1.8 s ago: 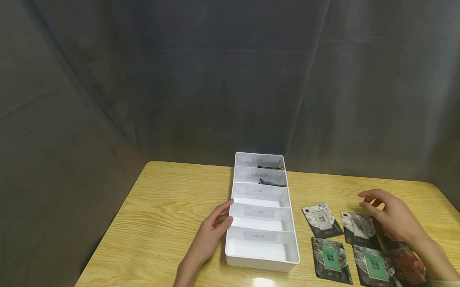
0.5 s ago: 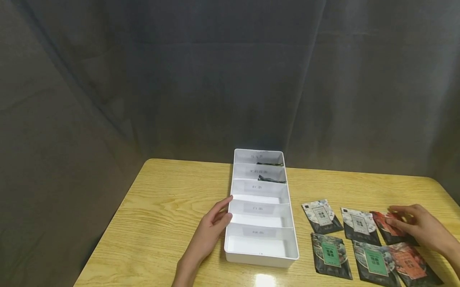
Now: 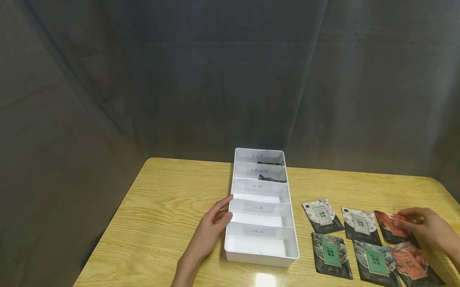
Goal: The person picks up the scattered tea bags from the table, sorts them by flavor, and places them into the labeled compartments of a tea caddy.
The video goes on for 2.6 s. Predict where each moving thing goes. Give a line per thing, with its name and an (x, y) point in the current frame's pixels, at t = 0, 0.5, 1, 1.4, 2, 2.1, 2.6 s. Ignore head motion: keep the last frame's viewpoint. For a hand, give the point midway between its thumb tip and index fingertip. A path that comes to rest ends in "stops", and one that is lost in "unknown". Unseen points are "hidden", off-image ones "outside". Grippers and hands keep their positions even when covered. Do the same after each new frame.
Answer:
red tea packet: (396, 228) (401, 220) (405, 199) (382, 190) (351, 181) (344, 178) (315, 175)
right hand: (387, 213) (403, 203) (412, 184) (391, 176) (359, 169) (353, 168) (327, 165)

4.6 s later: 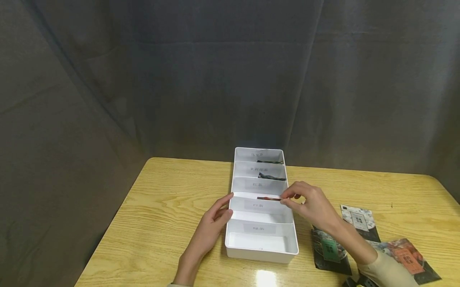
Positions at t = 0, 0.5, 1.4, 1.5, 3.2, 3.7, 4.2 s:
red tea packet: (410, 260) (410, 260) (410, 260) (410, 260) hidden (395, 223) (360, 204)
right hand: (280, 197) (296, 197) (352, 209) (360, 211) unknown

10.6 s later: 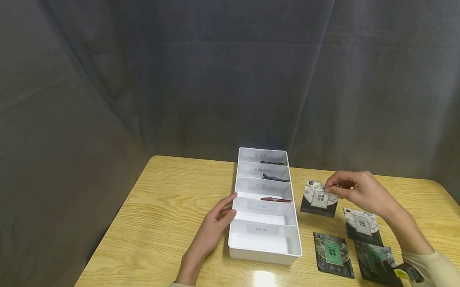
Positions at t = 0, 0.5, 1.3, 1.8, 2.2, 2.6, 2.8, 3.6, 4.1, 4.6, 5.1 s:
white tea packet: (320, 199) (304, 198) (275, 212) (274, 220) (276, 223) stops
right hand: (321, 187) (310, 188) (280, 204) (279, 218) (282, 218) (294, 211) (302, 208) (326, 205) (337, 207) (353, 212) (359, 214)

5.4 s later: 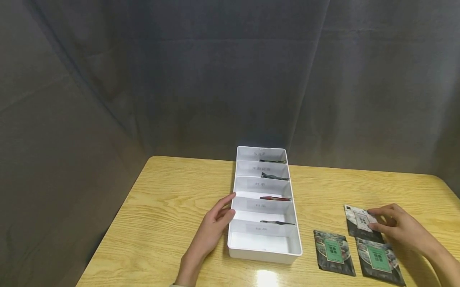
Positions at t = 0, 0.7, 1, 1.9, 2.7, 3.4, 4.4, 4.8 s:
white tea packet: (363, 222) (363, 222) (361, 213) (340, 203) (293, 197) (277, 213) (277, 221) (277, 221)
right hand: (360, 213) (365, 210) (369, 204) (352, 196) (309, 190) (291, 204) (289, 213) (295, 210)

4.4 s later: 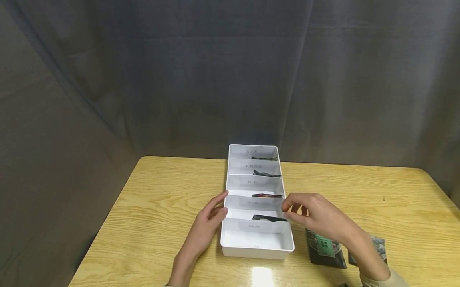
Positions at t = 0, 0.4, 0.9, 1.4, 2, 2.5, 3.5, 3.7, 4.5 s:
green tea packet: (326, 246) (326, 246) (326, 246) (326, 246) (326, 246) (325, 247) (325, 246) (327, 243) (320, 226)
right hand: (281, 210) (287, 207) (300, 208) (310, 215) (316, 220) (318, 224) (319, 229) (320, 227) (318, 212)

